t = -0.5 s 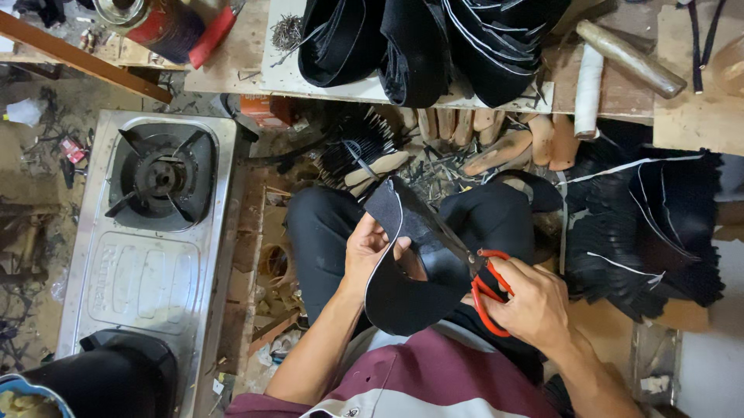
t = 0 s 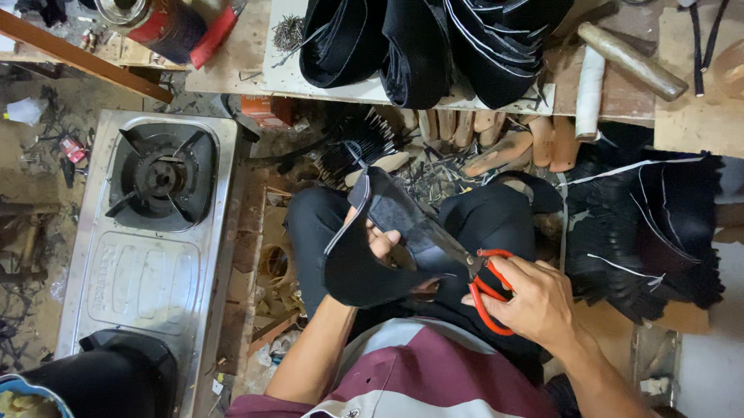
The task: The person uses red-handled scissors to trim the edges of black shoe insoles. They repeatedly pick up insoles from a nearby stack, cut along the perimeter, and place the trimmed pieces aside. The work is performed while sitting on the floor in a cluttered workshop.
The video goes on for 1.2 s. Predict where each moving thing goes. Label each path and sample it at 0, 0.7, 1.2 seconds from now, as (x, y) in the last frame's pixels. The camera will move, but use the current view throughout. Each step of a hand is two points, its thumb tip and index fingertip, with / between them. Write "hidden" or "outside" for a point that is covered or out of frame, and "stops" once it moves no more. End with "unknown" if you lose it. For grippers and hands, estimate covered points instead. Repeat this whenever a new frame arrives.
curved black shoe piece: (384, 244) (383, 255) (387, 266)
left hand: (394, 240)/(377, 191) (397, 243)/(386, 188) (405, 245)/(398, 207)
right hand: (467, 300)/(487, 258) (460, 294)/(475, 262) (463, 284)/(475, 258)

